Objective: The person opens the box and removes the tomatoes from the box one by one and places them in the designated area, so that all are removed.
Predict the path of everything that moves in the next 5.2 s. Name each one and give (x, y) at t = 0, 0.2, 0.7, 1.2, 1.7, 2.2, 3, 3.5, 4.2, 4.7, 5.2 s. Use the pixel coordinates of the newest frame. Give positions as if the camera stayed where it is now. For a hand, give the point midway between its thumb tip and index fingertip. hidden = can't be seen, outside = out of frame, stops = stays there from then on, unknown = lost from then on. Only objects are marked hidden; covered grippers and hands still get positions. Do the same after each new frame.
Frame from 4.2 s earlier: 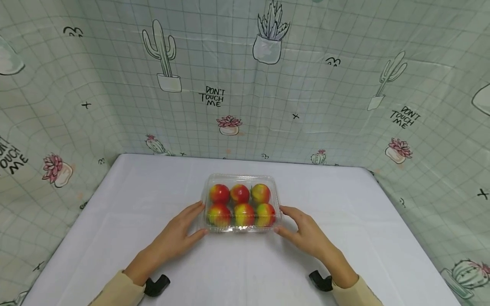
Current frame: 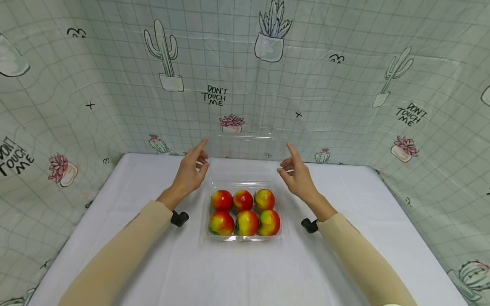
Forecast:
clear plastic clamshell box: (245, 190) (245, 190) (245, 192) (245, 195) (245, 201) (245, 203) stops
left hand: (211, 152) (211, 151) (213, 156) (216, 164) (217, 169) (217, 172) (217, 175) (216, 178) (216, 187) (216, 193) (218, 197)
right hand: (284, 156) (284, 155) (281, 157) (279, 161) (275, 167) (275, 170) (276, 174) (278, 178) (280, 184) (281, 195) (282, 204)

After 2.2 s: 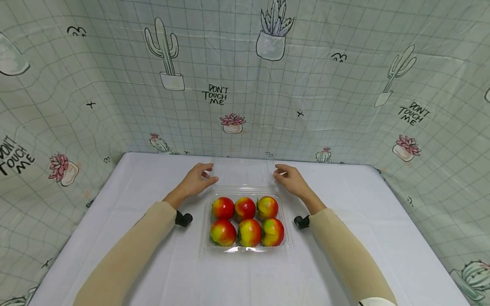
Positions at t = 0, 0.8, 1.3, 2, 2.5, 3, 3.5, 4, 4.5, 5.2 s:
left hand: (218, 171) (218, 174) (217, 177) (216, 186) (217, 193) (220, 196) (227, 203) (230, 205) stops
right hand: (276, 170) (277, 174) (279, 178) (281, 184) (282, 194) (283, 204) (282, 220) (282, 227) stops

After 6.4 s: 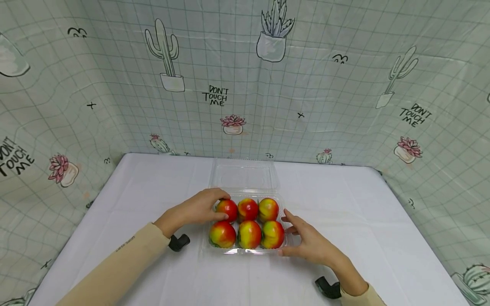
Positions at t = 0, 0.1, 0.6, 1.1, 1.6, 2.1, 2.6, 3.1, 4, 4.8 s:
red and yellow tomato: (226, 210) (226, 210) (227, 210) (227, 210) (226, 210) (227, 210) (227, 211) (227, 210) (225, 203) (204, 197)
left hand: (231, 207) (231, 207) (234, 206) (236, 209) (235, 208) (235, 209) (235, 210) (236, 211) (233, 203) (212, 197)

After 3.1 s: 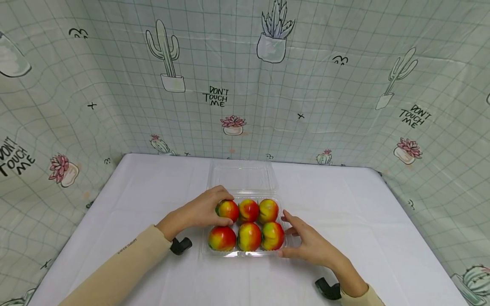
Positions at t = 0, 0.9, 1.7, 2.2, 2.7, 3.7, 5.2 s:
red and yellow tomato: (227, 211) (224, 205) (204, 199) (178, 193) (159, 193) (136, 191) (136, 191)
left hand: (236, 211) (233, 203) (213, 198) (188, 192) (168, 193) (146, 189) (149, 190)

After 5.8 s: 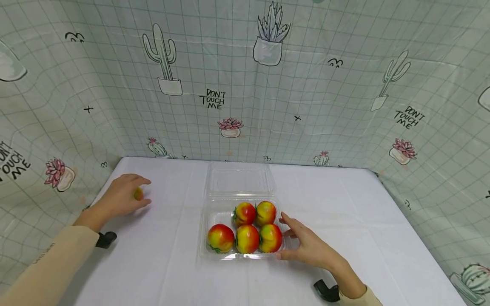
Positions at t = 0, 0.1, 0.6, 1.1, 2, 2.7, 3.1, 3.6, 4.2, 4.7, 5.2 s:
left hand: (154, 191) (157, 190) (177, 191) (197, 199) (220, 223) (224, 236) (224, 236) (223, 232) (229, 234) stops

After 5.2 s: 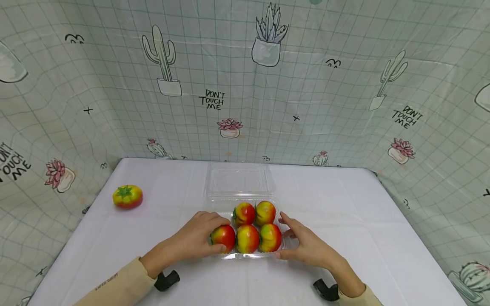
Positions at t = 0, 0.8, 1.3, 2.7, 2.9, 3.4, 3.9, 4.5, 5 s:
red and yellow tomato: (223, 238) (223, 236) (220, 231) (192, 209) (186, 208) (174, 200) (166, 191) (162, 192) (161, 193)
left hand: (230, 235) (230, 235) (229, 229) (199, 208) (194, 206) (183, 198) (175, 189) (172, 191) (170, 193)

